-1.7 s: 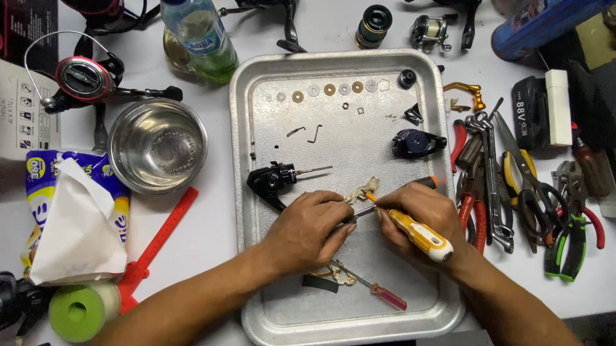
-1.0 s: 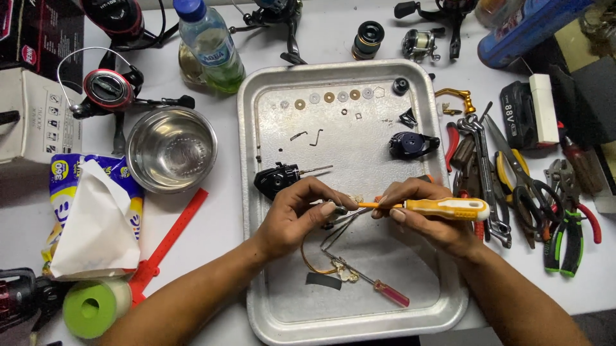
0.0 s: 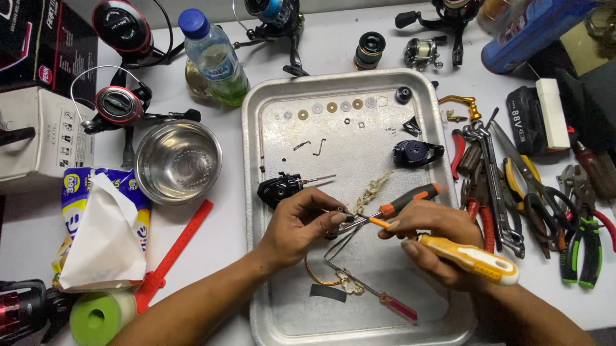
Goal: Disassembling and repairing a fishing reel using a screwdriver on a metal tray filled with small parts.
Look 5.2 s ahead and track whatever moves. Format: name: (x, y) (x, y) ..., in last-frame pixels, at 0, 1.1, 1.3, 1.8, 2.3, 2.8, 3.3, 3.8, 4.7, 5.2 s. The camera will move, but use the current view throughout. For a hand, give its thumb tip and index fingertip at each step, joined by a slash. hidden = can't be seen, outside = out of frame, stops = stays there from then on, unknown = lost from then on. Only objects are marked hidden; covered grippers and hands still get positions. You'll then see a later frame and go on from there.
yellow and white screwdriver: (447, 250) (457, 238) (451, 238) (447, 237) (450, 234) (447, 240) (445, 259) (436, 283) (427, 274) (450, 240)
small black reel part: (346, 219) (355, 231) (353, 225) (350, 224) (352, 228) (351, 233) (352, 232) (346, 238) (346, 263) (348, 233)
left hand: (341, 219)/(341, 211) (345, 235)/(348, 221) (345, 229)/(346, 217) (346, 234)/(348, 213) (348, 238)/(353, 217) (346, 230)/(356, 219) (344, 233)/(347, 220) (342, 231)/(346, 227) (352, 256)/(359, 254) (342, 229)/(344, 217)
right hand: (406, 244)/(392, 231) (430, 240)/(407, 229) (422, 241)/(401, 231) (415, 237)/(397, 229) (422, 235)/(401, 228) (411, 245)/(399, 233) (400, 250)/(390, 244) (386, 268)/(381, 254) (389, 278)/(373, 270) (410, 244)/(402, 234)

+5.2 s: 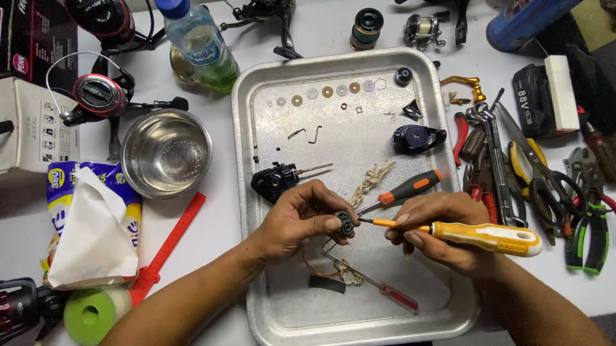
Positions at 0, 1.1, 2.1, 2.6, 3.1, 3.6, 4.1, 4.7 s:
yellow and white screwdriver: (452, 232) (450, 240) (437, 255) (438, 258) (434, 260) (435, 259) (435, 249) (450, 237)
left hand: (338, 221)/(341, 208) (345, 223)/(343, 207) (339, 219)/(343, 204) (344, 235)/(348, 205) (340, 218)/(345, 204) (343, 225)/(351, 209) (341, 225)/(342, 214) (338, 217)/(341, 197)
right hand: (410, 236)/(401, 226) (398, 235)/(393, 231) (391, 240)/(384, 233) (392, 245)/(385, 238) (390, 246)/(381, 238) (390, 244)/(381, 236) (390, 239)/(381, 232) (407, 239)/(395, 233)

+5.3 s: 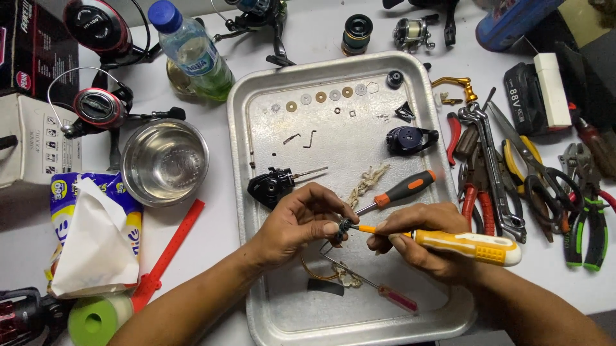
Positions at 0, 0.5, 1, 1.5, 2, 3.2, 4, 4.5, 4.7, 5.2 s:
yellow and white screwdriver: (437, 240) (430, 252) (437, 239) (427, 269) (413, 294) (428, 259) (403, 301) (425, 269) (422, 261) (413, 249)
left hand: (338, 223)/(340, 203) (337, 226)/(336, 218) (331, 226)/(330, 204) (341, 234)/(339, 213) (339, 224)/(334, 202) (341, 230)/(341, 213) (342, 227)/(338, 214) (341, 233)/(345, 218) (342, 230)/(345, 215) (349, 236)/(344, 223)
right hand: (392, 240)/(380, 231) (383, 239)/(373, 231) (396, 240)/(384, 231) (378, 260)/(368, 240) (374, 269)/(367, 246) (379, 249)/(367, 237) (369, 273)/(358, 251) (379, 260)/(365, 245) (374, 246)/(365, 238) (370, 230)/(363, 220)

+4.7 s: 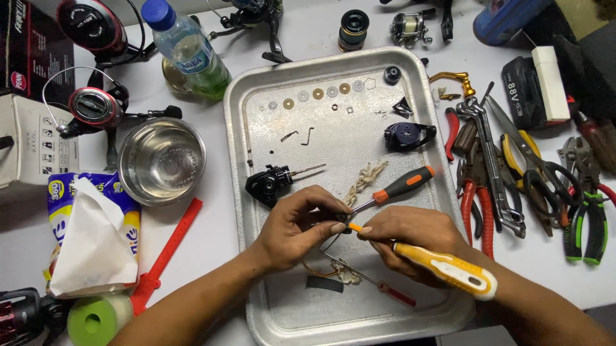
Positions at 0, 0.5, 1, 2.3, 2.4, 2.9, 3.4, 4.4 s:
yellow and white screwdriver: (420, 257) (411, 245) (406, 248) (405, 155) (403, 152) (391, 173) (389, 209) (391, 219)
small black reel part: (345, 223) (350, 228) (349, 233) (318, 191) stops
left hand: (340, 227)/(343, 212) (346, 233)/(342, 220) (345, 221)/(350, 218) (317, 196)/(314, 211) (315, 195)/(311, 213) (316, 197)/(310, 216) (319, 198)/(311, 215) (316, 196)/(316, 209)
right hand: (372, 243)/(363, 235) (367, 226)/(360, 217) (360, 232)/(356, 229) (358, 179)/(346, 172) (361, 168)/(348, 165) (343, 191)/(331, 193) (332, 208)/(330, 201) (335, 207)/(332, 204)

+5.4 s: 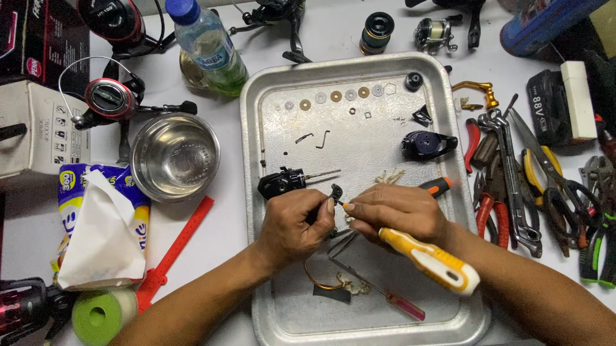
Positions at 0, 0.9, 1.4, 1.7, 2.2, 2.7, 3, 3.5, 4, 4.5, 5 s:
yellow and white screwdriver: (410, 247) (420, 193) (420, 186) (418, 197) (419, 186) (418, 182) (416, 222) (432, 185) (400, 229) (402, 231) (407, 226)
small black reel part: (335, 193) (333, 189) (333, 185) (331, 184) (333, 186) (332, 185) (330, 184) (334, 190) (345, 208) (337, 206) (337, 201)
left hand: (332, 199)/(328, 215) (329, 195)/(332, 207) (330, 192)/(335, 206) (331, 192)/(335, 205) (331, 193)/(335, 204) (328, 195)/(333, 208) (328, 193)/(333, 206) (333, 201)/(332, 213) (342, 218)/(335, 228) (330, 195)/(338, 213) (332, 201)/(336, 209)
right hand: (354, 221)/(351, 216) (358, 194)/(348, 194) (360, 187)/(349, 189) (359, 194)/(349, 192) (360, 190)/(350, 189) (365, 189)/(350, 189) (359, 209)/(348, 198) (375, 190)/(360, 192) (351, 201)/(339, 193) (344, 207)/(343, 202) (350, 203)/(347, 192)

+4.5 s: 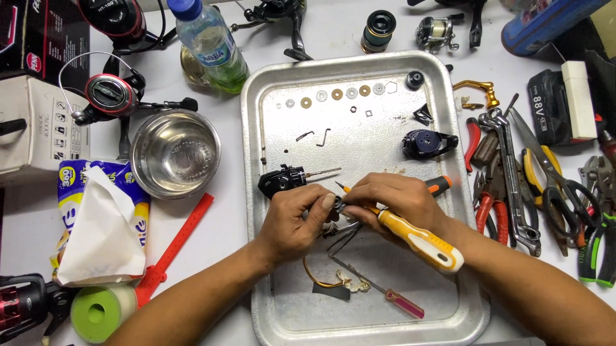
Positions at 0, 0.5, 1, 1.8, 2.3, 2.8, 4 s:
yellow and white screwdriver: (402, 229) (407, 224) (414, 212) (430, 216) (422, 229) (424, 232) (418, 231)
left hand: (331, 193)/(338, 211) (332, 199)/(337, 207) (352, 212)/(353, 206) (343, 205)/(341, 206) (336, 209)/(340, 207) (334, 207)/(337, 207) (322, 201)/(333, 207)
right hand: (345, 205)/(344, 200) (351, 201)/(347, 190) (357, 192)/(352, 191) (368, 205)/(363, 207) (362, 211)/(357, 213) (367, 215)/(359, 214) (360, 216)/(349, 211)

